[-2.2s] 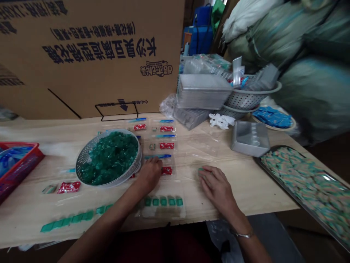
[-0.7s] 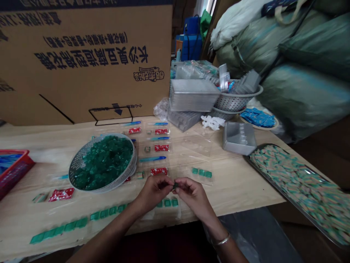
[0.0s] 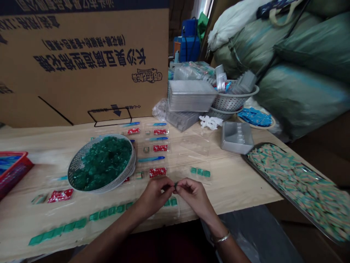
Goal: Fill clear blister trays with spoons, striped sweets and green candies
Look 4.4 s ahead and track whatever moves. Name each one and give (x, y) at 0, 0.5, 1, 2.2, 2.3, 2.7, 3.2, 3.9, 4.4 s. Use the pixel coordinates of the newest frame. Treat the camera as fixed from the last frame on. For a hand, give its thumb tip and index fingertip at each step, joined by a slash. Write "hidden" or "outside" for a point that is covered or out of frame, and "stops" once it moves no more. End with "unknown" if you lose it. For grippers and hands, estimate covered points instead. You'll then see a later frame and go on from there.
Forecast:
left hand: (172, 188)/(175, 193) (172, 191)/(174, 196) (175, 196)/(176, 195) (171, 191)/(175, 190) (170, 190)/(174, 188) (170, 191)/(172, 185) (171, 192)/(171, 182) (170, 194)/(176, 196) (173, 192)/(172, 188)
right hand: (175, 188)/(177, 189) (177, 192)/(176, 194) (176, 196)/(177, 197) (177, 192)/(172, 193) (177, 191)/(171, 193) (177, 192)/(172, 194) (175, 191)/(175, 193) (176, 196)/(176, 198) (177, 192)/(180, 196)

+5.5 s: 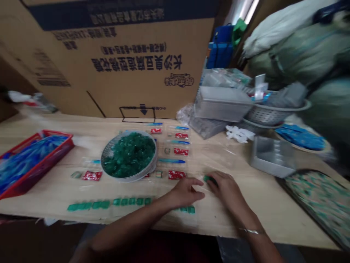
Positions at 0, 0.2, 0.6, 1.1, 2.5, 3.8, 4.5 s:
clear blister tray: (218, 155) (218, 155) (218, 155) (218, 155) (218, 155) (212, 155) (215, 205)
green candy: hidden hidden hidden (152, 163) (189, 192) (222, 166) (222, 166)
left hand: (201, 195)/(202, 186) (167, 172)/(173, 171) (137, 156)/(142, 154) (154, 169)/(152, 165) (194, 191)/(185, 195) (203, 198)/(207, 194) (178, 172)/(182, 170)
right hand: (208, 180)/(205, 179) (207, 182)/(204, 177) (206, 189)/(202, 184) (197, 193)/(193, 190) (192, 195)/(189, 190) (223, 161)/(219, 162) (234, 221)/(222, 220)

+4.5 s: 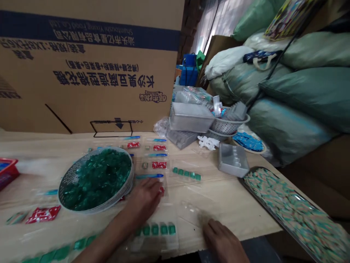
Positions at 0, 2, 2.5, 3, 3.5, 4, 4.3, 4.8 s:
crumpled white tissue: (208, 142) (208, 142) (257, 161) (206, 138) (206, 146) stops
green candy: hidden hidden hidden hidden (182, 188) (172, 214) (179, 241) (178, 232)
left hand: (157, 190)/(161, 187) (115, 171)/(119, 170) unknown
right hand: (213, 232)/(203, 234) (239, 226)/(234, 220) (267, 166)/(266, 164) (217, 144)/(213, 142) (184, 195)/(179, 193) (174, 216)/(170, 213) (179, 235)/(175, 235) (178, 233)/(179, 235)

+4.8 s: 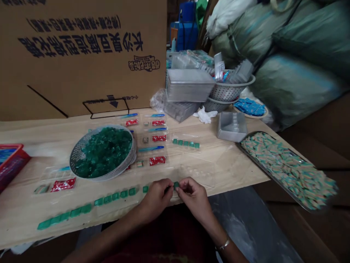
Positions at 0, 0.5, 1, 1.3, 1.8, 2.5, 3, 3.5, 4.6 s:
green candy: (176, 185) (174, 183) (175, 185) (174, 185) (181, 175) (183, 167) stops
green candy: hidden hidden hidden hidden hidden (170, 176) (171, 177) (172, 180) (176, 185)
left hand: (173, 187)/(174, 193) (170, 185)/(170, 191) (171, 187)/(171, 191) (173, 187)/(170, 190) (175, 181)/(171, 180) (163, 169)/(170, 168) (173, 179)/(168, 181) (174, 182)/(172, 179) (177, 186)/(174, 184)
right hand: (177, 187)/(178, 188) (176, 185)/(173, 187) (179, 186)/(178, 188) (179, 191)/(177, 192) (182, 177)/(182, 177) (175, 179)/(171, 176) (174, 178)/(172, 177) (171, 178)/(173, 182) (177, 186)/(178, 186)

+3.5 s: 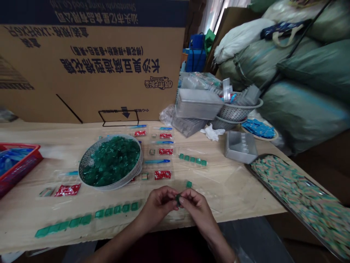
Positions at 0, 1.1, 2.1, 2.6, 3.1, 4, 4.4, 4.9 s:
green candy: (178, 198) (182, 204) (195, 187) stops
handful of green candies: hidden hidden hidden (105, 151) (142, 171) (196, 170) (217, 169) (217, 169)
left hand: (182, 202)/(179, 198) (184, 206)/(181, 203) (123, 162)/(117, 145) (105, 149)/(106, 149) (133, 153)/(132, 156) unknown
right hand: (178, 197)/(180, 201) (184, 206)/(184, 207) (203, 191)/(202, 187) unknown

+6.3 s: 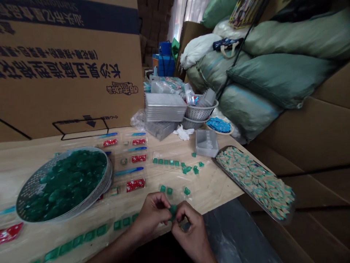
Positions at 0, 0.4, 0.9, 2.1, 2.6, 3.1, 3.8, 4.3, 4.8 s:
green candy: (173, 211) (171, 218) (161, 222) (163, 211) (176, 203) (176, 193) stops
green candy: hidden hidden hidden hidden hidden hidden (175, 199) (176, 203) (183, 194)
green candy: hidden hidden hidden (151, 225) (157, 223) (156, 213) (161, 213) stops
left hand: (170, 216)/(168, 212) (169, 226)/(162, 219) (163, 229)/(153, 229) (165, 212)/(163, 213) (170, 207)/(170, 207) (167, 200)/(165, 197) (177, 203)/(173, 201) (178, 200)/(174, 206) (175, 196)/(173, 201)
right hand: (179, 222)/(179, 225) (177, 225)/(179, 228) (168, 222)/(169, 227) (169, 215)/(167, 217) (179, 207)/(178, 211) (180, 196)/(177, 192) (176, 199)/(176, 197) (177, 206)/(176, 203) (187, 197)/(181, 197)

